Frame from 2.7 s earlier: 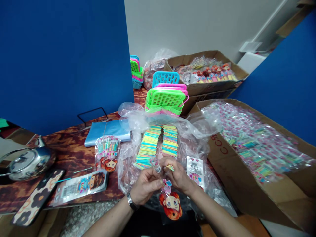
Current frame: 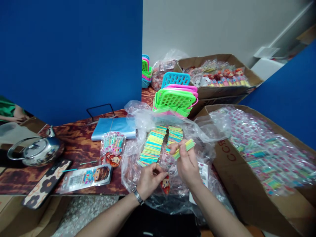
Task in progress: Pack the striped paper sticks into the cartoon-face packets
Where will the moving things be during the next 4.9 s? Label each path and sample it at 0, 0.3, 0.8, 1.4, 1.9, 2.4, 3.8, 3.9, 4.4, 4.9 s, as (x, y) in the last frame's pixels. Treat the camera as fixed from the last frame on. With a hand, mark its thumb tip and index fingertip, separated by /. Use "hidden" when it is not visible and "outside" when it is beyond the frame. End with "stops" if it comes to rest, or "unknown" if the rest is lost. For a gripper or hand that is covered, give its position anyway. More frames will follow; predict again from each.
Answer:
cartoon-face packet: (165, 176) (165, 175) (163, 169) (163, 170) (161, 172) (116, 152) stops
cartoon-face packet: (202, 178) (202, 178) (202, 178) (202, 178) (202, 178) (199, 183) (170, 187) (170, 191) (167, 191) (166, 187)
bunch of striped paper sticks: (184, 149) (177, 152) (165, 163) (164, 168) (161, 172) (116, 144) hidden hidden hidden hidden
bunch of striped paper sticks: hidden hidden hidden hidden hidden hidden hidden hidden (171, 149) (177, 145)
left hand: (167, 172)/(163, 175) (166, 170)/(163, 173) (164, 171)/(166, 168) (164, 173)/(166, 172) (160, 176)/(163, 176) (115, 145)/(108, 136) (174, 181)/(168, 183) (174, 185)/(168, 187) (171, 185)/(165, 187) (169, 180)/(162, 182)
right hand: (183, 145)/(177, 148) (174, 151)/(167, 152) (174, 168)/(168, 162) (171, 170)/(166, 165) (168, 172)/(164, 169) (198, 165)/(197, 157) (180, 158)/(175, 156) (177, 153)/(175, 147) (177, 148)/(174, 149) (176, 148)/(175, 152)

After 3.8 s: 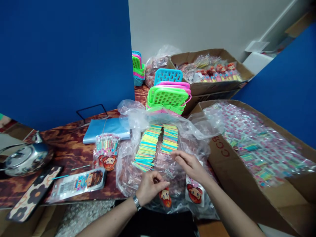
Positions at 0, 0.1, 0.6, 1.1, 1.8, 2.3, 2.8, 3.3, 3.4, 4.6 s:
cartoon-face packet: (165, 188) (165, 192) (162, 193) (160, 188) (162, 177) (158, 171) (153, 169) (136, 169) (111, 164) (106, 155)
cartoon-face packet: (195, 187) (195, 187) (195, 187) (195, 187) (195, 187) (195, 187) (195, 187) (195, 187) (195, 187) (182, 184)
bunch of striped paper sticks: hidden hidden (166, 148) (171, 143) (178, 149) (160, 163) (155, 166) (138, 161) (111, 154) hidden
left hand: (169, 181)/(163, 184) (169, 185)/(163, 187) (166, 185)/(160, 187) (164, 180)/(157, 183) (162, 171)/(159, 174) (159, 169)/(158, 167) (154, 172)/(154, 170) (136, 168)/(135, 168) (115, 157)/(114, 160) (181, 177)/(183, 181)
right hand: (175, 158)/(169, 156) (172, 151)/(170, 145) (172, 146)/(169, 147) (171, 147)/(169, 151) (176, 149)/(169, 151) (172, 160)/(169, 146) (170, 167)/(164, 161) (175, 165)/(169, 157) (186, 160)/(182, 153) (187, 163)/(186, 164)

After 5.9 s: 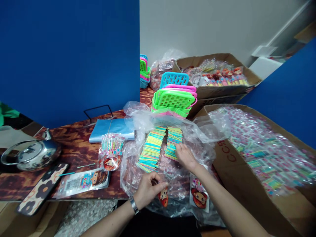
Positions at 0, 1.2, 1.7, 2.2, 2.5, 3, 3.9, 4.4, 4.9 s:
cartoon-face packet: (164, 189) (165, 177) (165, 173) (159, 175) (159, 175) (118, 158) (116, 159) (113, 158) (113, 158)
cartoon-face packet: (199, 189) (199, 189) (199, 189) (199, 189) (199, 189) (199, 189) (202, 181) (186, 182) (169, 191)
bunch of striped paper sticks: (172, 151) (185, 151) (167, 161) (160, 170) (159, 172) (118, 152) (119, 153) (118, 150) (118, 150)
left hand: (167, 183)/(161, 185) (165, 171)/(162, 174) (163, 170)/(163, 169) (160, 174)/(163, 168) (160, 175)/(163, 169) (122, 158)/(120, 157) (119, 147)/(113, 138) (182, 178)/(183, 182) (169, 185)/(164, 187)
right hand: (178, 150)/(175, 150) (183, 151)/(174, 151) (171, 163)/(168, 150) (168, 172)/(163, 168) (168, 172)/(163, 169) (186, 161)/(181, 153) (203, 162)/(202, 162) (189, 168)/(189, 170) (174, 156)/(172, 150)

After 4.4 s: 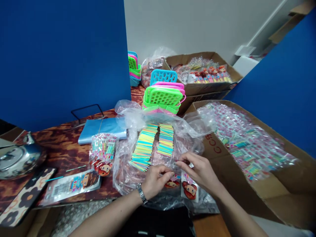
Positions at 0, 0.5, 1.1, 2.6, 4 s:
cartoon-face packet: (172, 174) (159, 187) (158, 188) (158, 174) (152, 168)
bunch of striped paper sticks: hidden (162, 149) (163, 146) (177, 144) (155, 163)
left hand: (173, 172)/(174, 176) (161, 180)/(156, 183) (160, 181)/(155, 185) (158, 168)/(154, 171) (151, 168)/(154, 165)
right hand: (178, 161)/(179, 164) (166, 152)/(165, 147) (167, 147)/(165, 148) (174, 143)/(170, 144) (162, 163)/(157, 159)

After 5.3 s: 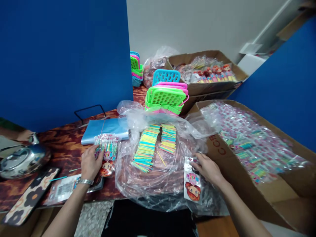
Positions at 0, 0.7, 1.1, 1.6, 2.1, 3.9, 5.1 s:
cartoon-face packet: (193, 178) (183, 171) (159, 179) (157, 179) (156, 186) (156, 198) outside
bunch of striped paper sticks: hidden hidden hidden hidden (165, 148) (160, 185) (166, 191)
left hand: (103, 150)/(99, 146) (172, 175)/(173, 165) (161, 176)/(162, 181) (159, 172)/(158, 178) (159, 178)/(154, 181) (157, 191)/(150, 188) (151, 227)/(150, 216)
right hand: (192, 161)/(192, 157) (192, 163)/(189, 162) (168, 159)/(166, 158) (168, 152)/(164, 152) (167, 154)/(165, 151) (158, 191)/(148, 180) (161, 196)/(157, 193)

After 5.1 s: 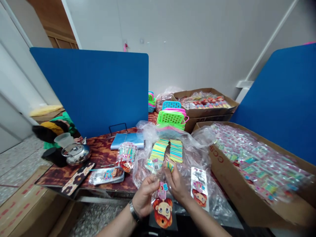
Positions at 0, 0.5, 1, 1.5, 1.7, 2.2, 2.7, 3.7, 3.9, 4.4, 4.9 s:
cartoon-face packet: (162, 199) (165, 202) (166, 180) (165, 174) (164, 171) (164, 171) (165, 172) (164, 173) (164, 173) (165, 171) (165, 166)
bunch of striped paper sticks: (170, 166) (174, 177) (176, 165) (174, 163) (174, 160) (174, 161) (173, 161) (170, 156) (169, 155) (179, 143) (164, 151)
left hand: (160, 181)/(159, 180) (163, 182)/(164, 182) (164, 167)/(163, 169) (164, 163)/(164, 164) (163, 161)/(164, 161) (163, 161)/(165, 161) (164, 162)/(163, 164) (164, 165)/(162, 169) (164, 165)/(162, 170) (166, 166)/(163, 168) (164, 163)/(163, 165)
right hand: (167, 168)/(164, 168) (171, 175)/(165, 173) (172, 165)/(168, 161) (171, 162)/(168, 158) (170, 160)/(167, 157) (170, 160)/(167, 157) (169, 161)/(167, 156) (172, 156)/(170, 157) (173, 155)/(171, 157) (177, 142)/(175, 144) (166, 151)/(164, 146)

